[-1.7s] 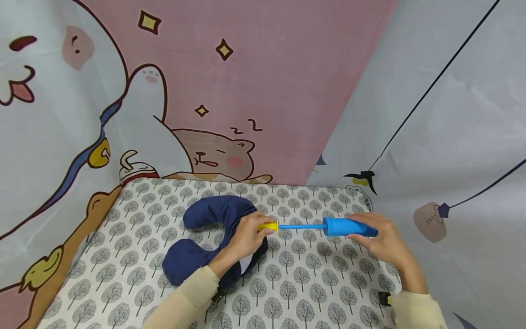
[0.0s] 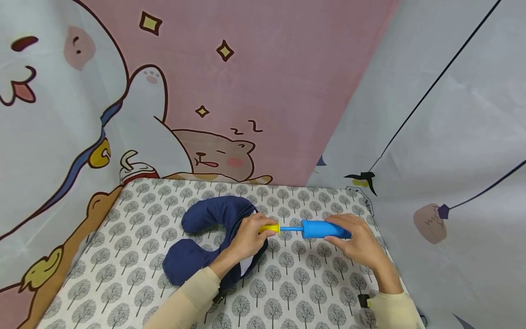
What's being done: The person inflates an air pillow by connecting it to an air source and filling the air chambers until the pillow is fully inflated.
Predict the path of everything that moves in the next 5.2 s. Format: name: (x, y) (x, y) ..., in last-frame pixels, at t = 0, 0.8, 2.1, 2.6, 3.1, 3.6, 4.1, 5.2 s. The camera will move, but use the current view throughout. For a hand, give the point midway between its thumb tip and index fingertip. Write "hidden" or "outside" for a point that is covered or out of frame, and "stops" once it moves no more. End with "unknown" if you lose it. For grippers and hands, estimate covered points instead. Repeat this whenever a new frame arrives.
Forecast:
blue hand air pump with yellow nozzle: (311, 229) (333, 229) (299, 229) (324, 228) (333, 227) (311, 224) (292, 225) (327, 225)
right hand: (331, 230) (354, 230) (318, 231) (346, 230) (354, 228) (332, 226) (312, 226) (349, 228)

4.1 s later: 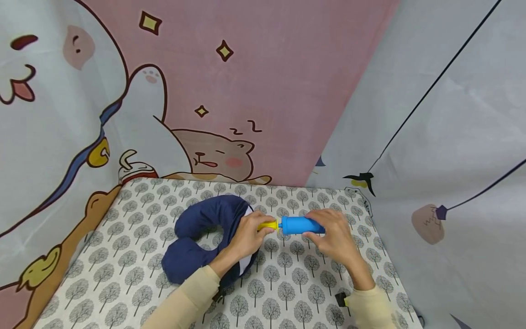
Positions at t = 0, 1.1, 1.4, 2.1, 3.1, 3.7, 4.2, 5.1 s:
blue hand air pump with yellow nozzle: (291, 225) (326, 226) (332, 225) (308, 225) (293, 225) (322, 225) (331, 224) (303, 225)
right hand: (311, 226) (347, 228) (353, 228) (329, 228) (313, 227) (344, 226) (354, 226) (322, 227)

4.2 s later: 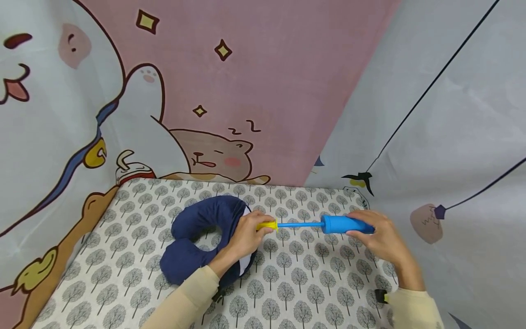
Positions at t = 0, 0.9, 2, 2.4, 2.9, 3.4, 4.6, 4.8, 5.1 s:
navy blue U-shaped inflatable neck pillow: (227, 231) (227, 231) (227, 231) (227, 232) (227, 232) (228, 231) (226, 246) stops
blue hand air pump with yellow nozzle: (330, 224) (302, 225) (290, 226) (289, 228) stops
left hand: (279, 225) (280, 225) (280, 226) (281, 228) (282, 229) (279, 227) (250, 229) stops
right hand: (353, 226) (322, 227) (299, 227) (284, 229) stops

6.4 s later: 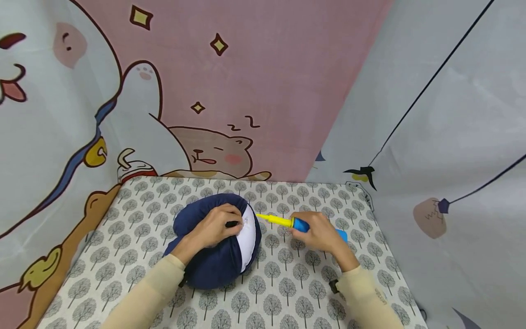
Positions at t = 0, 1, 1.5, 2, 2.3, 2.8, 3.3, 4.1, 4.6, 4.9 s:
blue hand air pump with yellow nozzle: (302, 226) (324, 211) (322, 215) stops
right hand: (295, 227) (321, 206) (318, 209) (319, 209) (319, 208) (302, 211) (268, 216) (253, 219) stops

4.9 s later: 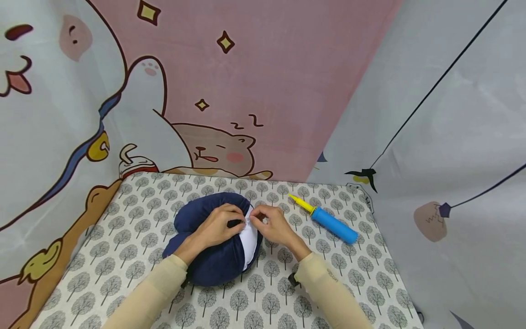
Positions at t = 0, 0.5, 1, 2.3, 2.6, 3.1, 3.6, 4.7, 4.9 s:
navy blue U-shaped inflatable neck pillow: (228, 243) (228, 243) (227, 243) (227, 243) (228, 243) (228, 244) (228, 245) (233, 234) (234, 235)
left hand: (251, 225) (250, 226) (250, 225) (250, 226) (250, 226) (252, 228) (247, 227) (249, 230) (244, 237)
right hand: (255, 219) (255, 220) (254, 219) (252, 224) (252, 224) (254, 226) (258, 233) stops

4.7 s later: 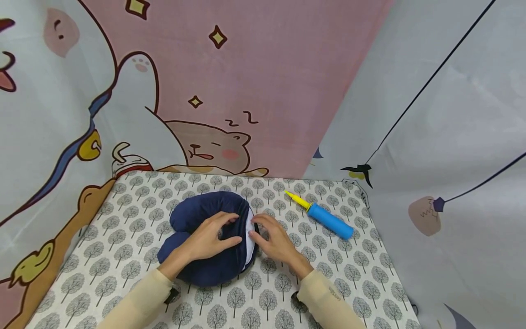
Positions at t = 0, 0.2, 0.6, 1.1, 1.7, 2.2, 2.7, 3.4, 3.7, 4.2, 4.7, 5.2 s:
left hand: (245, 228) (240, 235) (236, 252) (235, 253) (235, 253) (235, 254) (235, 257) (209, 246) (198, 242) (200, 246) (212, 244) (211, 245)
right hand: (256, 228) (254, 229) (250, 229) (254, 228) (267, 237) (266, 232) (270, 227) (269, 227) (268, 227) (262, 215) (257, 209) (252, 209)

